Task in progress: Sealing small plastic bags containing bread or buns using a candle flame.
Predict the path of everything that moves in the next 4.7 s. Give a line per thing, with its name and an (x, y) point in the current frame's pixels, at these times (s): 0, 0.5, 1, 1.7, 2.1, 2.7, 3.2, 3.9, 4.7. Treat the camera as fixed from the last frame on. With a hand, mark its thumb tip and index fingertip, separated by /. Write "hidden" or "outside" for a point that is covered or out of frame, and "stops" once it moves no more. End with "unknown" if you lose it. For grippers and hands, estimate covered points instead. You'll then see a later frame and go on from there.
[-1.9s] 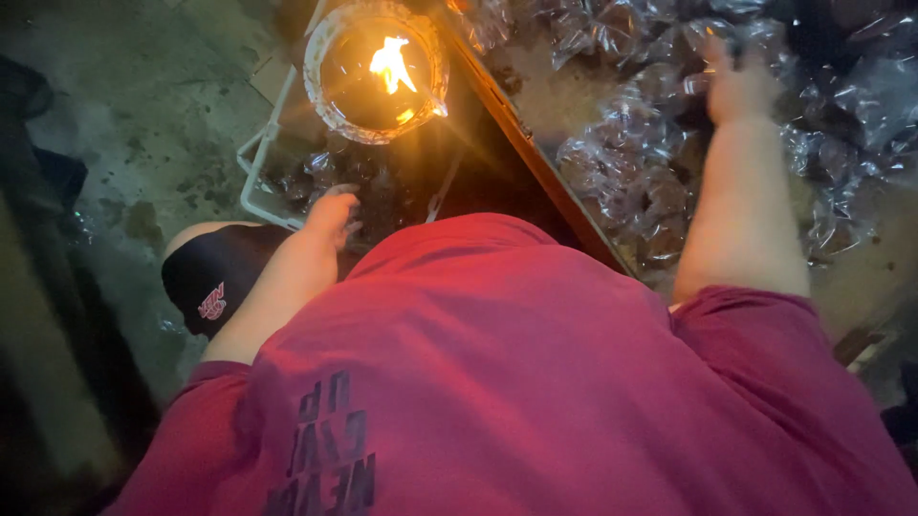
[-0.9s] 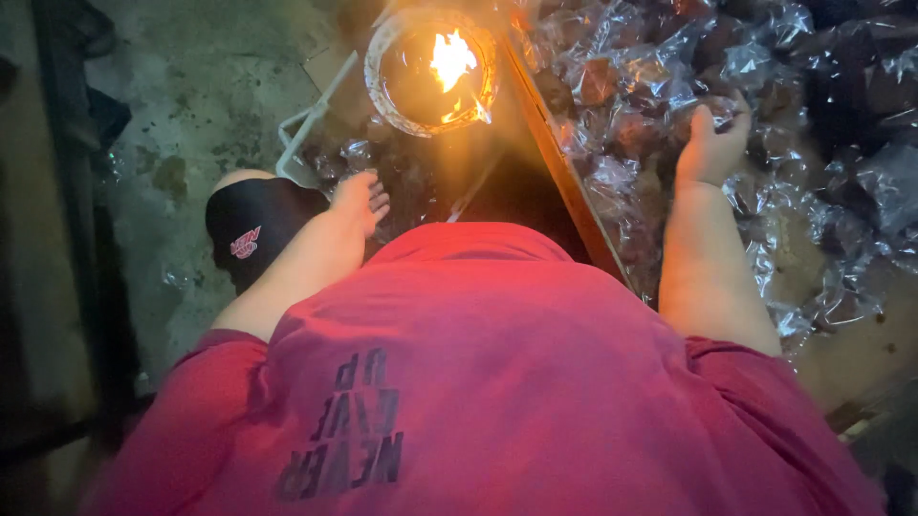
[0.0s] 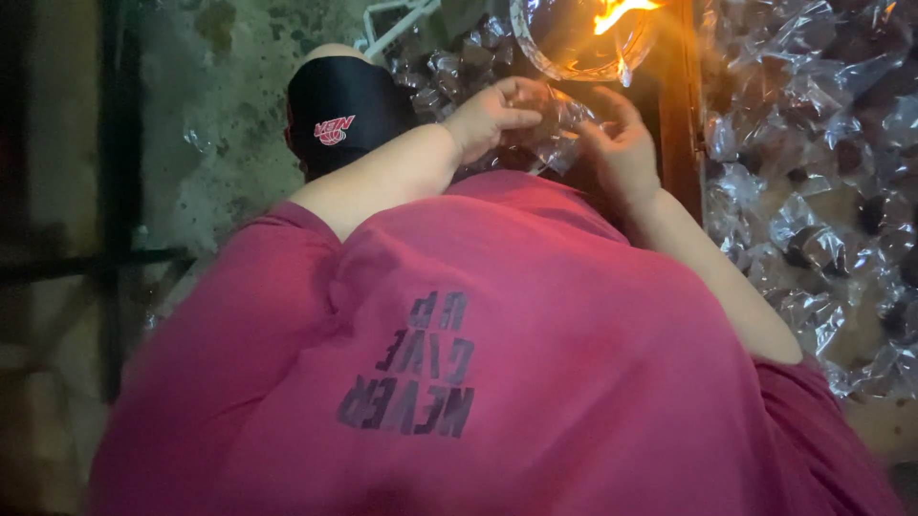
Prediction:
bun in clear plastic bag: (552, 120) (556, 120) (547, 122) (563, 106) (567, 116) (509, 121) hidden hidden hidden
bun in clear plastic bag: hidden hidden hidden hidden hidden hidden (734, 114) (542, 119) (558, 113)
left hand: (539, 120)/(545, 93) (547, 113)/(544, 112) (544, 109)/(543, 117) (515, 68)/(516, 60) (541, 119)/(541, 107) (511, 126)/(514, 93) (519, 123)/(521, 112) (536, 142)/(538, 97) (519, 87)/(531, 77)
right hand: (577, 122)/(593, 90) (589, 108)/(590, 107) (563, 107)/(560, 120) (581, 79)/(573, 85) (582, 86)/(583, 89) (580, 102)/(580, 95) (768, 96)/(758, 94) (545, 122)/(565, 91) (569, 116)/(581, 92)

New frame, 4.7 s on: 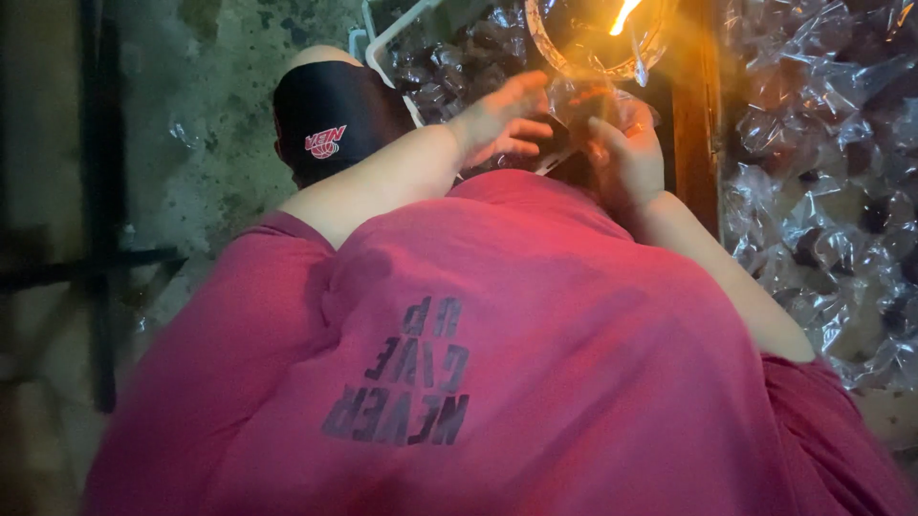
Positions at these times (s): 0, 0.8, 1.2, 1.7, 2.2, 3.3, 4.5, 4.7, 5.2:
bun in clear plastic bag: (577, 118) (545, 140) (572, 115) (575, 115) (551, 136) hidden hidden hidden hidden
bun in clear plastic bag: hidden hidden hidden hidden hidden (769, 91) (545, 138) (545, 134) (551, 133)
left hand: (538, 91)/(546, 78) (556, 116)/(558, 118) (529, 64)/(538, 62) (554, 128)/(559, 94) (524, 132)/(542, 115) (511, 110)/(515, 99) (550, 134)/(549, 121) (549, 108)/(563, 102) (547, 143)/(559, 113)
right hand: (591, 122)/(602, 97) (556, 124)/(558, 126) (602, 89)/(591, 88) (590, 81)/(589, 80) (566, 125)/(578, 107) (749, 95)/(808, 70) (557, 138)/(563, 129) (554, 138)/(557, 112) (565, 126)/(586, 150)

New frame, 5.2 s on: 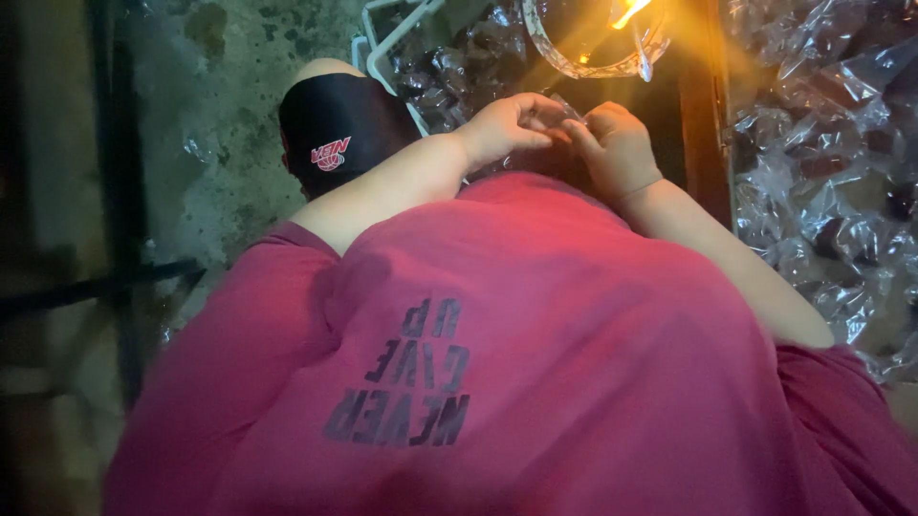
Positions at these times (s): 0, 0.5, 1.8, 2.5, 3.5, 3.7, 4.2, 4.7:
bun in clear plastic bag: hidden hidden hidden (839, 88) (571, 131) (575, 125) (572, 156) (561, 140)
left hand: (551, 143)/(562, 112) (563, 119)/(562, 124) (546, 155)/(552, 131) (537, 122)/(538, 107) (556, 147)/(573, 113) (557, 157)/(576, 121) (574, 166)/(593, 142) (573, 122)/(577, 118)
right hand: (569, 124)/(592, 148) (575, 109)/(576, 107) (566, 120)/(576, 112) (807, 105)/(842, 89) (568, 161)/(607, 88) (570, 155)/(614, 89) (576, 159)/(575, 150) (578, 114)/(576, 117)

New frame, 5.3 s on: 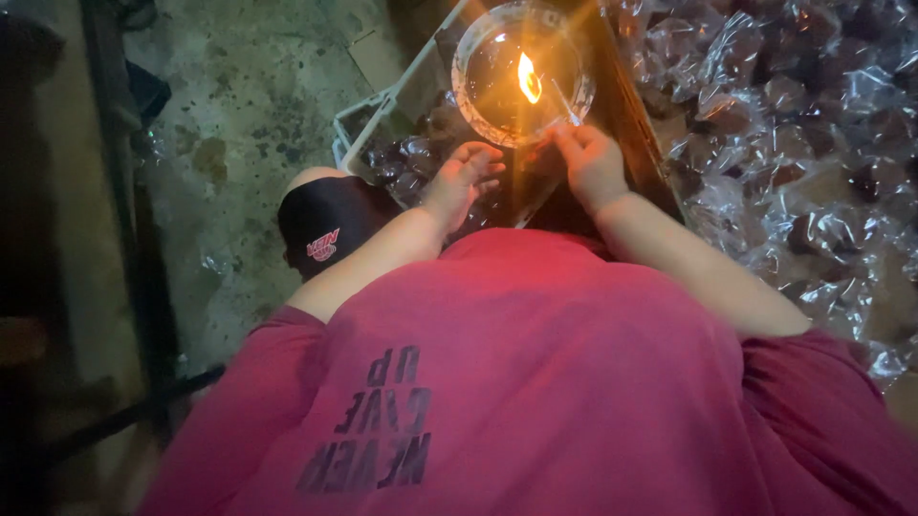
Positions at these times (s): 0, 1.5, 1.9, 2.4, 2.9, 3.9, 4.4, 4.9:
bun in clear plastic bag: hidden (654, 103) (514, 187) (514, 181) (516, 201) (497, 199) (529, 159) (506, 201)
left hand: (487, 152)/(489, 150) (498, 177)/(502, 166) (510, 199)/(516, 171) (514, 184)/(516, 176) (503, 177)/(500, 174) (504, 176)/(500, 169) (490, 166)/(495, 153) (507, 198)/(507, 184)
right hand: (545, 133)/(548, 144) (644, 112)/(656, 87) (522, 178)/(545, 128) (500, 221)/(536, 137) (522, 191)/(506, 171) (491, 184)/(490, 181) (541, 125)/(536, 138) (516, 186)/(523, 174)

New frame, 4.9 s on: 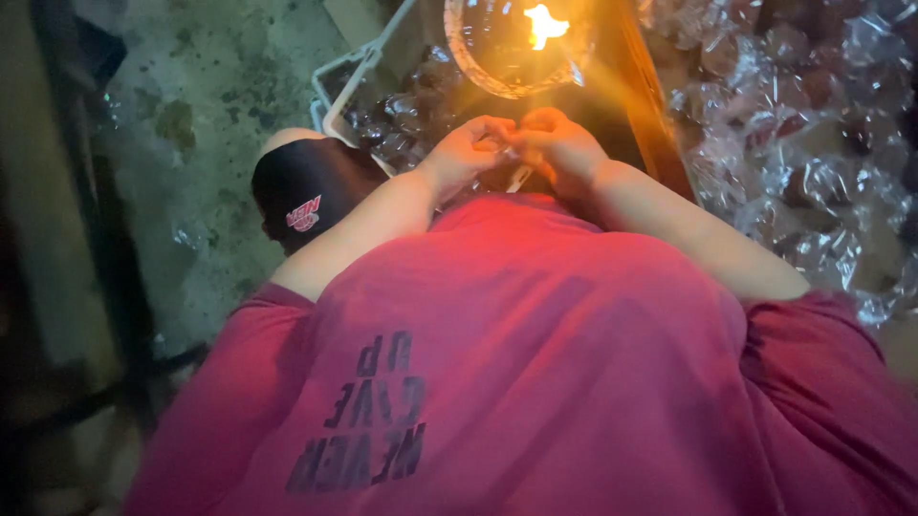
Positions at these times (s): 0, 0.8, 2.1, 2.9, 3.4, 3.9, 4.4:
bun in clear plastic bag: hidden (724, 79) (510, 139) (536, 124) (523, 130) (516, 154) hidden
left hand: (505, 155)/(505, 139) (481, 147)/(466, 129) (510, 149)/(502, 102) (480, 100)/(483, 93) (512, 143)/(511, 120) (506, 159)/(512, 130) (470, 130)/(463, 123)
right hand: (517, 140)/(524, 127) (708, 97)/(726, 70) (520, 129)/(536, 104) (545, 87)/(540, 93) (535, 89)/(538, 103) (554, 102)/(550, 96) (733, 191)/(797, 140)

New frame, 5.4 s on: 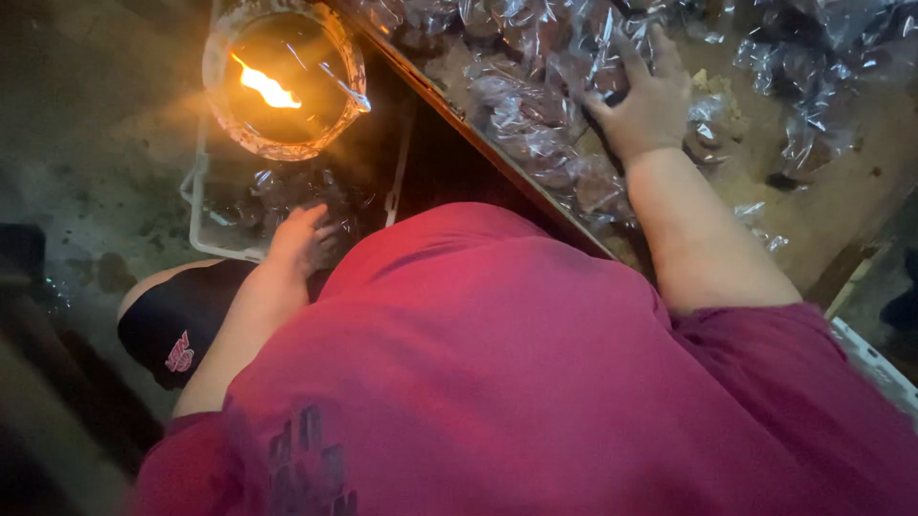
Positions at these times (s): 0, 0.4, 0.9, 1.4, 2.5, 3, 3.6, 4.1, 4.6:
bun in clear plastic bag: hidden hidden hidden hidden (503, 92) (345, 190) (323, 195) (329, 209) (330, 220)
left hand: (324, 207)/(319, 208) (324, 202)/(323, 204) (310, 190)/(319, 203) (359, 197)/(367, 214) (333, 200)/(350, 197) (340, 204)/(329, 184) (289, 180)/(297, 174) (325, 222)/(317, 209) (329, 222)/(316, 202)
right hand: (584, 96)/(616, 40) (573, 67)/(609, 5) (579, 62)/(606, 4) (588, 60)/(610, 5) (509, 57)/(518, 98) (348, 172)/(369, 141) (317, 187)/(326, 191) (321, 171)/(329, 185) (369, 134)/(375, 131)

